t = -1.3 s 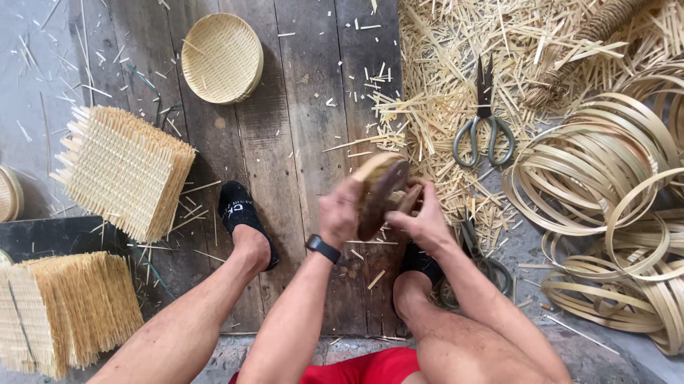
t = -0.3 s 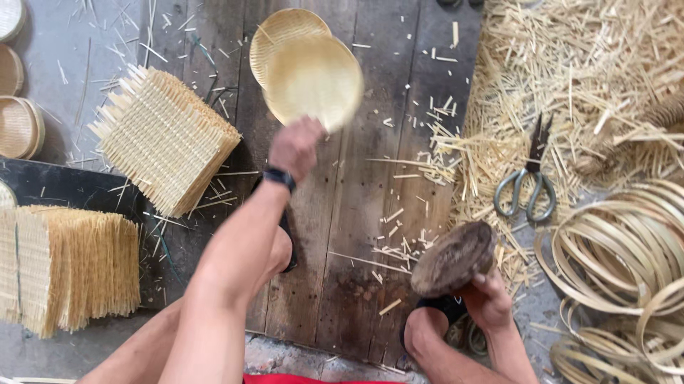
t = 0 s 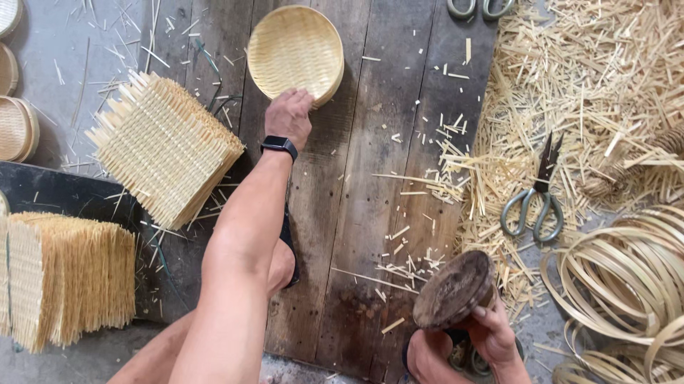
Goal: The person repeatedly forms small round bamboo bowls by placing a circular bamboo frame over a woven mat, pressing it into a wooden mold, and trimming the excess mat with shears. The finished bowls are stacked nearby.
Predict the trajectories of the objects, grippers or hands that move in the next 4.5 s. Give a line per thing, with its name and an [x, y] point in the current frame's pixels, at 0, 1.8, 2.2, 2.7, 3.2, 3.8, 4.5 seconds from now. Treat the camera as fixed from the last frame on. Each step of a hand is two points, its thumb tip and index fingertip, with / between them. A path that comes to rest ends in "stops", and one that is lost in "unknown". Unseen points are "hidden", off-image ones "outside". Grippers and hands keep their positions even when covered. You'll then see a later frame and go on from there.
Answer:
round dark wooden mold: [453, 290] [419, 221] hidden hidden hidden hidden hidden
woven bamboo mat: [160, 149] [338, 177] [399, 217] [381, 214] [402, 233] stops
thin bamboo ring: [679, 350] [679, 350] [679, 350] [679, 350] outside [477, 350] [440, 232]
left hand: [303, 103]/[313, 93] [341, 236]/[345, 222] [359, 215]/[343, 198] [335, 205]/[326, 191] [335, 185]/[325, 167] [429, 242]/[437, 250] [373, 186]/[390, 200]
right hand: [479, 309]/[471, 276] [469, 239]/[449, 235] [437, 228]/[446, 222] [491, 255]/[500, 249] [599, 346]/[596, 345] [469, 286]/[483, 264] [507, 205]/[477, 205]

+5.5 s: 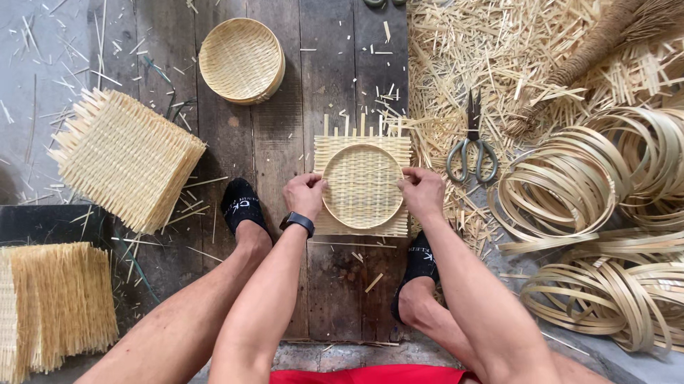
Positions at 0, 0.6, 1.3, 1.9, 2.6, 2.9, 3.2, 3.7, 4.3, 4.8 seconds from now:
woven bamboo mat: [361, 186] [361, 186] [360, 183] [371, 168] [360, 180] [362, 178] [375, 180] [364, 195] [368, 188] [367, 179]
thin bamboo ring: [362, 186] [358, 186] [360, 188] [373, 192] [361, 195] [361, 192] [367, 179] [351, 205] [356, 204] [354, 196]
shears with grey-green handles: [472, 139] [472, 139] [472, 139] [472, 139] [472, 139] [472, 139] [472, 139] [469, 141] [470, 228] [490, 118]
left hand: [324, 179]/[319, 175] [322, 179]/[315, 175] [326, 180]/[320, 177] [364, 155]/[364, 151] [357, 151]/[358, 154] [359, 154]/[355, 153] [365, 170]/[357, 145] [330, 247]/[344, 239] [380, 223]/[353, 181] [378, 212]/[358, 172]
right hand: [399, 182]/[405, 171] [395, 182]/[401, 175] [399, 182]/[405, 174] [344, 225]/[345, 189] [370, 150]/[375, 161] [379, 140]/[377, 158] [479, 173]/[492, 178] [444, 170]/[476, 156] [467, 238]/[475, 236] [469, 148]/[476, 157]

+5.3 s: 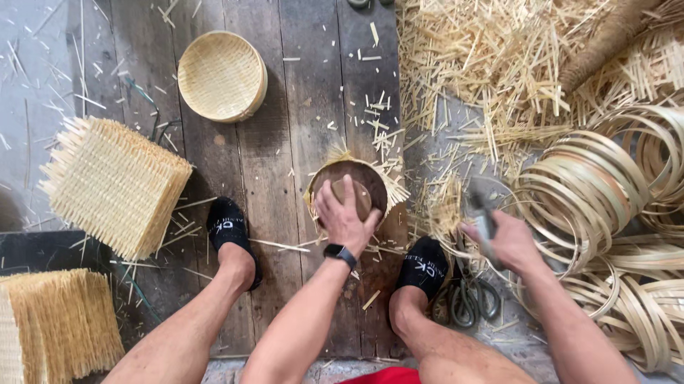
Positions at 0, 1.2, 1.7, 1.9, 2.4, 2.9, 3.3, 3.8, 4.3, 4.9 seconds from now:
round dark wooden mold: [348, 196] [357, 200] [356, 202] [358, 201] [359, 202] [359, 204] stops
woven bamboo mat: [352, 193] [357, 200] stops
thin bamboo ring: [348, 196] [357, 200] [356, 202] [358, 201] [359, 202] [359, 204] stops
shears with grey-green handles: [483, 222] [418, 185] [420, 185] [410, 180] [417, 184] [421, 187] [418, 189] [419, 187] [417, 189] [414, 192]
left hand: [376, 216]/[348, 171] [359, 232]/[373, 188] [367, 226]/[362, 182] [366, 228]/[372, 186] [377, 223]/[366, 181] [382, 226]/[360, 179] [375, 226]/[362, 180] [377, 231]/[364, 181] [386, 227]/[362, 181] [382, 230]/[371, 184]
right hand: [462, 224]/[484, 224] [431, 185]/[445, 186] [430, 184]/[443, 182] [424, 188]/[442, 181] [433, 185]/[443, 183] [435, 186]/[441, 183] [427, 191]/[440, 181] [426, 188]/[440, 184] [424, 196]/[441, 187] [419, 197]/[440, 189]

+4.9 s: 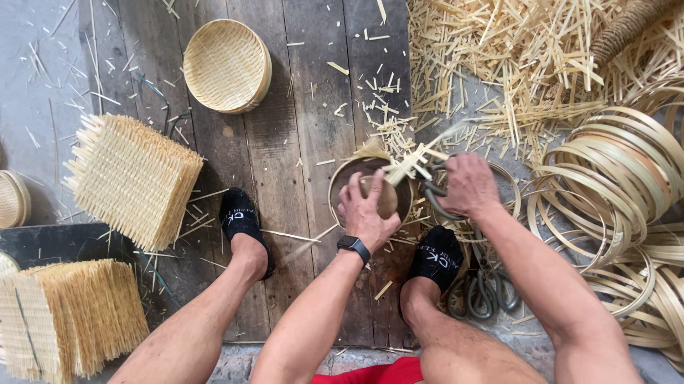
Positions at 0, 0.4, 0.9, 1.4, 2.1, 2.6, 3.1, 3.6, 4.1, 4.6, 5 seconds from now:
woven bamboo mat: [371, 194] [371, 196] [371, 201] [370, 204] [363, 202] [370, 209] [370, 208] [374, 208] [372, 205] stops
shears with grey-green handles: [430, 179] [430, 177] [420, 176] [420, 175] [524, 121] [435, 171] hidden hidden hidden hidden hidden
left hand: [395, 219]/[383, 171] [386, 228]/[391, 180] [391, 233]/[399, 193] [380, 241]/[398, 214] [386, 200]/[361, 177] [356, 175]/[347, 166] [361, 167]/[353, 165] [371, 162]/[363, 162] [337, 186]/[330, 182] [338, 200]/[334, 197] [356, 226]/[358, 224]
right hand: [435, 184]/[457, 175] [438, 178]/[456, 167] [443, 174]/[452, 160] [445, 181]/[451, 163] [505, 117]/[511, 130] [435, 188]/[447, 178] [386, 150]/[391, 150] [401, 186]/[406, 184] [407, 203]/[412, 209] [412, 209]/[409, 210] [406, 218]/[407, 220]

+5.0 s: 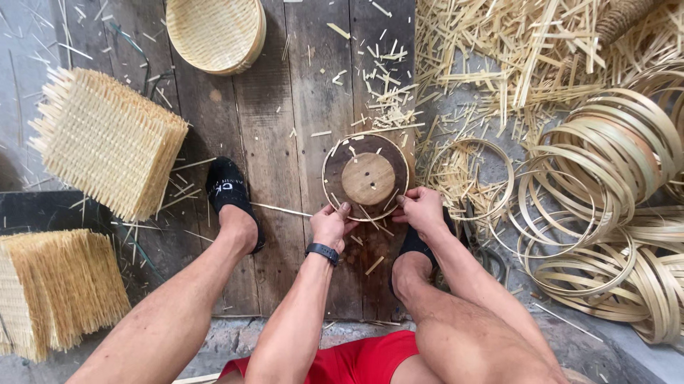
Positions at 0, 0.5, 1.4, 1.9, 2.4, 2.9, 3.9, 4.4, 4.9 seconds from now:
round dark wooden mold: [367, 176] [380, 164] [404, 189] [392, 188] [395, 185] [375, 160] hidden hidden hidden
woven bamboo mat: [367, 176] [368, 149] [326, 137] [209, 9] [214, 16] stops
thin bamboo ring: [367, 176] [370, 150] [326, 137] [209, 9] [214, 16] stops
woven bamboo mat: [104, 143] [104, 143] [104, 143] [104, 143] [104, 143] [103, 129] [357, 162] stops
thin bamboo ring: [471, 179] [471, 179] [471, 179] [471, 179] [471, 179] [471, 179] [467, 179] [466, 179] [499, 157]
thin bamboo ring: [472, 181] [472, 181] [472, 181] [472, 181] [472, 181] [472, 181] [469, 182] [468, 182] [504, 158]
left hand: [347, 202]/[349, 200] [347, 177]/[347, 158] [350, 172]/[352, 159] [249, 60]/[250, 51] [253, 67]/[252, 55] [181, 164]/[148, 145] [324, 168]/[308, 156] [309, 169]/[299, 161] [283, 166]/[262, 157]
right hand: [397, 195]/[398, 197] [367, 180]/[398, 149] [425, 205]/[414, 190] [436, 196]/[414, 202] [423, 196]/[407, 203] [397, 187]/[391, 194] [395, 168]/[400, 161] [454, 205]/[451, 195] [466, 187]/[466, 185]

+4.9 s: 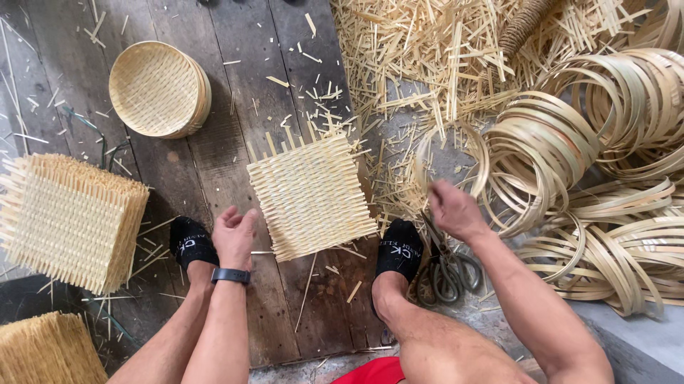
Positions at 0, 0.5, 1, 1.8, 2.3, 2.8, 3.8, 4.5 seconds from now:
thin bamboo ring: [451, 165] [405, 130] [395, 211] [374, 280] [324, 182] [341, 246] [324, 193] [320, 194]
thin bamboo ring: [455, 166] [416, 130] [603, 164] stops
left hand: [254, 211]/[233, 206] [399, 175]/[406, 166] [348, 176]/[358, 177] [309, 178]/[327, 222] [256, 177]/[278, 180] [300, 184]/[290, 204] [283, 192]/[280, 188] [284, 193]/[278, 191]
right hand: [432, 199]/[432, 196] [423, 186]/[422, 181] [525, 176]/[547, 163] [333, 224]/[331, 218] [393, 157]/[369, 172] [369, 180]/[379, 208] [380, 165]/[383, 158] [362, 171]/[367, 164]

